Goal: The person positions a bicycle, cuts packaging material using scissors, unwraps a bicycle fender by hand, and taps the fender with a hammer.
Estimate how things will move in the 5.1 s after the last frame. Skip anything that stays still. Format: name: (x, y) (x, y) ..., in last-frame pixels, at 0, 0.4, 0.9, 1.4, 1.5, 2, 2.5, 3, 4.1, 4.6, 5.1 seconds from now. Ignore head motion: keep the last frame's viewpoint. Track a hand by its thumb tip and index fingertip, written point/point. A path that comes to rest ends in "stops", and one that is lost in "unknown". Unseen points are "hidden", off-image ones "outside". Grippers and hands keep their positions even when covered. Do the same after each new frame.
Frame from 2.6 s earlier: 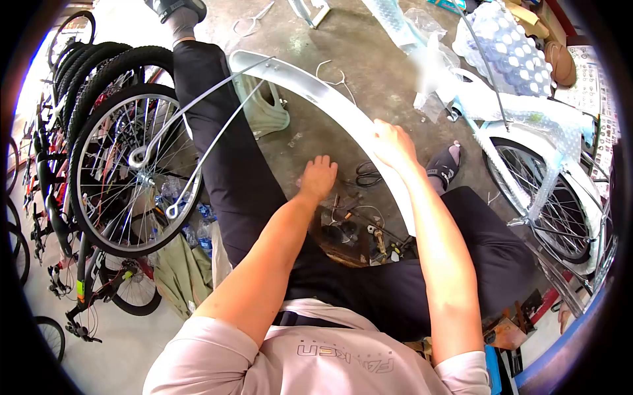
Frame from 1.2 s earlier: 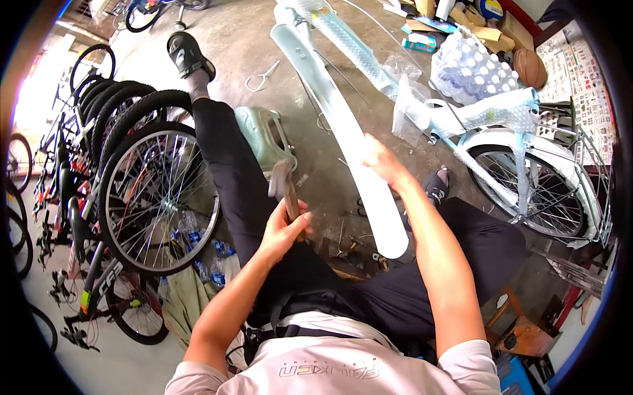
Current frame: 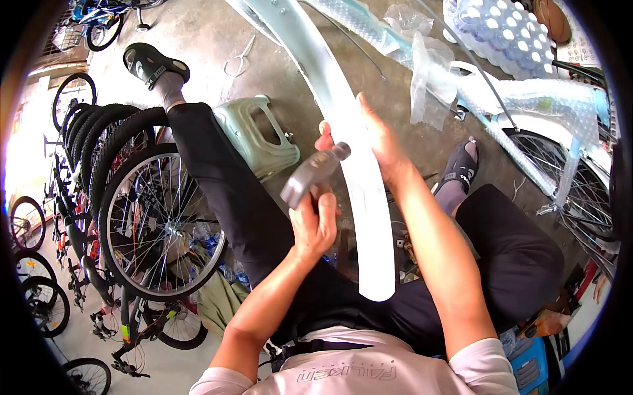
claw hammer with wooden handle: (315, 186) (321, 173) (309, 179) (314, 173) (319, 166) (309, 174) (307, 185) (316, 168) (287, 184) (295, 185) (283, 177)
left hand: (330, 191)/(327, 182) (328, 180)/(316, 167) (320, 187)/(319, 170) (321, 180)/(320, 166) (323, 177)/(321, 165) (315, 182)/(320, 169) (315, 189)/(317, 168) (316, 179)/(317, 164) (292, 203)/(299, 171) (304, 196)/(308, 173) (287, 194)/(294, 167)
right hand: (363, 97)/(323, 115) (364, 94)/(315, 115) (371, 90)/(322, 105) (365, 91)/(318, 108) (365, 91)/(317, 109) (366, 91)/(318, 105) (364, 89)/(315, 107) (364, 87)/(313, 108) (362, 90)/(316, 102) (361, 89)/(313, 103) (362, 86)/(313, 98)

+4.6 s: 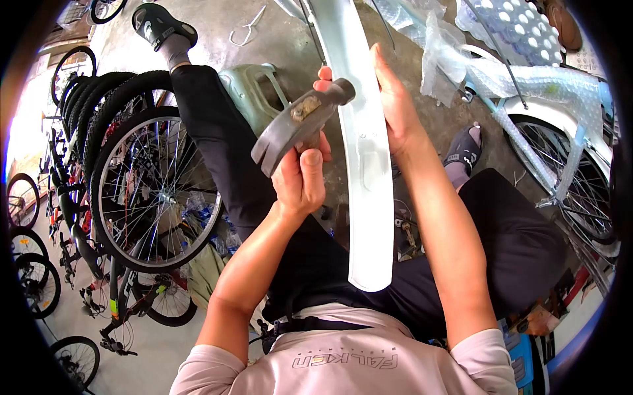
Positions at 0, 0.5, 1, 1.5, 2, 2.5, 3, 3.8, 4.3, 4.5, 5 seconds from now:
white bicycle fender with wire stays: (356, 71) (355, 74) (352, 70) (348, 70) (347, 70) (344, 74) (343, 72) (336, 72) (348, 80) (353, 77) (330, 73)
claw hammer with wooden handle: (305, 135) (294, 123) (306, 135) (305, 134) (316, 132) (310, 129) (305, 136) (311, 128) (253, 162) (287, 167) (262, 186)
left hand: (314, 146)/(318, 125) (299, 138)/(306, 116) (311, 144)/(312, 126) (311, 143)/(312, 128) (315, 142)/(314, 131) (313, 140)/(312, 128) (310, 144)/(310, 127) (309, 141)/(316, 132) (285, 192)/(235, 132) (295, 192)/(270, 136) (275, 219)/(246, 165)
right hand: (378, 49)/(328, 59) (380, 44)/(328, 53) (380, 43)/(324, 57) (373, 45)/(319, 60) (373, 45)/(321, 59) (368, 49)/(316, 64) (370, 44)/(314, 58) (373, 43)/(310, 66) (384, 41)/(319, 57) (393, 43)/(324, 50) (381, 46)/(308, 41)

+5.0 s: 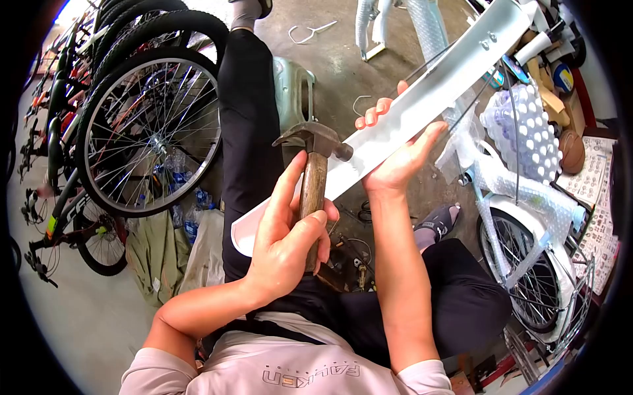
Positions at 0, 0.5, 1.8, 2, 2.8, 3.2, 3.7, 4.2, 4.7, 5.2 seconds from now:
white bicycle fender with wire stays: (401, 122) (384, 147) (412, 147) (413, 148) (412, 149) (412, 147) (417, 149) (416, 147) stops
claw hammer with wooden handle: (315, 183) (291, 193) (313, 180) (315, 169) (319, 173) (324, 171) (314, 165) (327, 171) (306, 146) (300, 110)
left hand: (318, 216)/(301, 157) (289, 231)/(283, 167) (296, 221)/(301, 181) (294, 210)/(300, 173) (305, 201)/(309, 170) (299, 197)/(309, 171) (297, 202)/(302, 170) (305, 201)/(313, 173) (289, 187)/(295, 154) (295, 140)/(303, 130)
right hand: (446, 124)/(398, 89) (424, 130)/(387, 116) (412, 134)/(390, 128) (420, 135)/(393, 130) (406, 133)/(387, 132) (403, 132)/(385, 133) (404, 130)/(389, 127) (400, 130)/(384, 128) (406, 131)/(388, 128) (417, 141)/(381, 128)

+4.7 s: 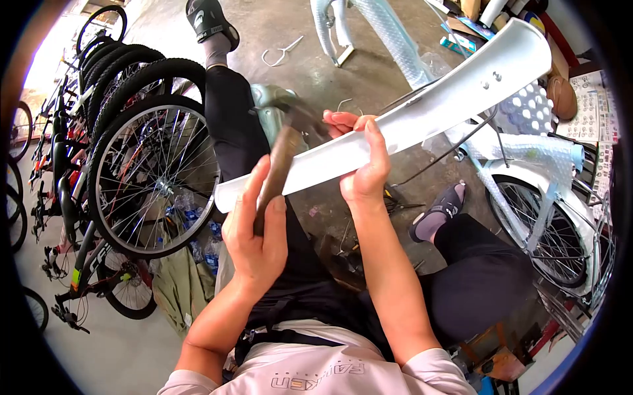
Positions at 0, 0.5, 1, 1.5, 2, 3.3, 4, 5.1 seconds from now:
white bicycle fender with wire stays: (391, 133) (387, 130) (369, 151) (381, 146) stops
claw hammer with wooden handle: (282, 158) (275, 129) (281, 143) (314, 181) (357, 161) stops
left hand: (276, 197)/(273, 167) (277, 156)/(281, 145) (274, 169)/(279, 158) (296, 231)/(275, 186) (348, 194)/(340, 177) (343, 193)/(336, 176) stops
right hand: (372, 122)/(357, 124) (383, 128)/(349, 126) (441, 122)/(392, 97) (461, 128)/(414, 96) (465, 139)/(417, 94) (463, 140)/(410, 103) stops

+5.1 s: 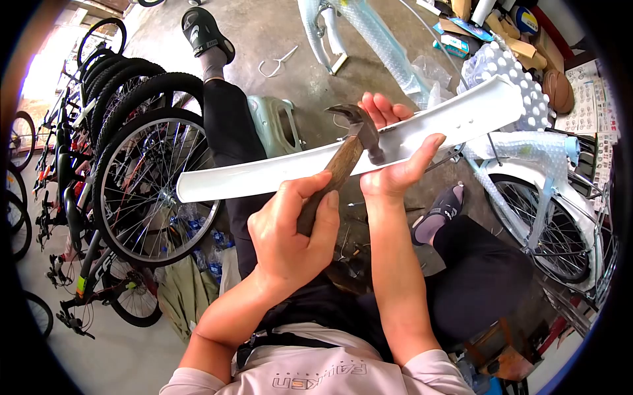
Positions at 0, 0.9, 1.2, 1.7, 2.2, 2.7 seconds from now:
white bicycle fender with wire stays: (368, 154) (371, 150) (374, 151) (408, 151) (435, 164) (457, 166)
claw hammer with wooden handle: (340, 168) (331, 161) (346, 161) (316, 227) (329, 182) (343, 200)
left hand: (326, 195)/(318, 179) (319, 192)/(310, 173) (341, 191)/(333, 174) (300, 242)/(301, 232) (335, 184)/(328, 181) (375, 241)/(380, 226)
right hand: (447, 138)/(396, 105) (463, 144)/(416, 103) (459, 144)/(409, 105) (505, 152)/(471, 113) (530, 169)/(503, 133) (505, 148)/(481, 121)

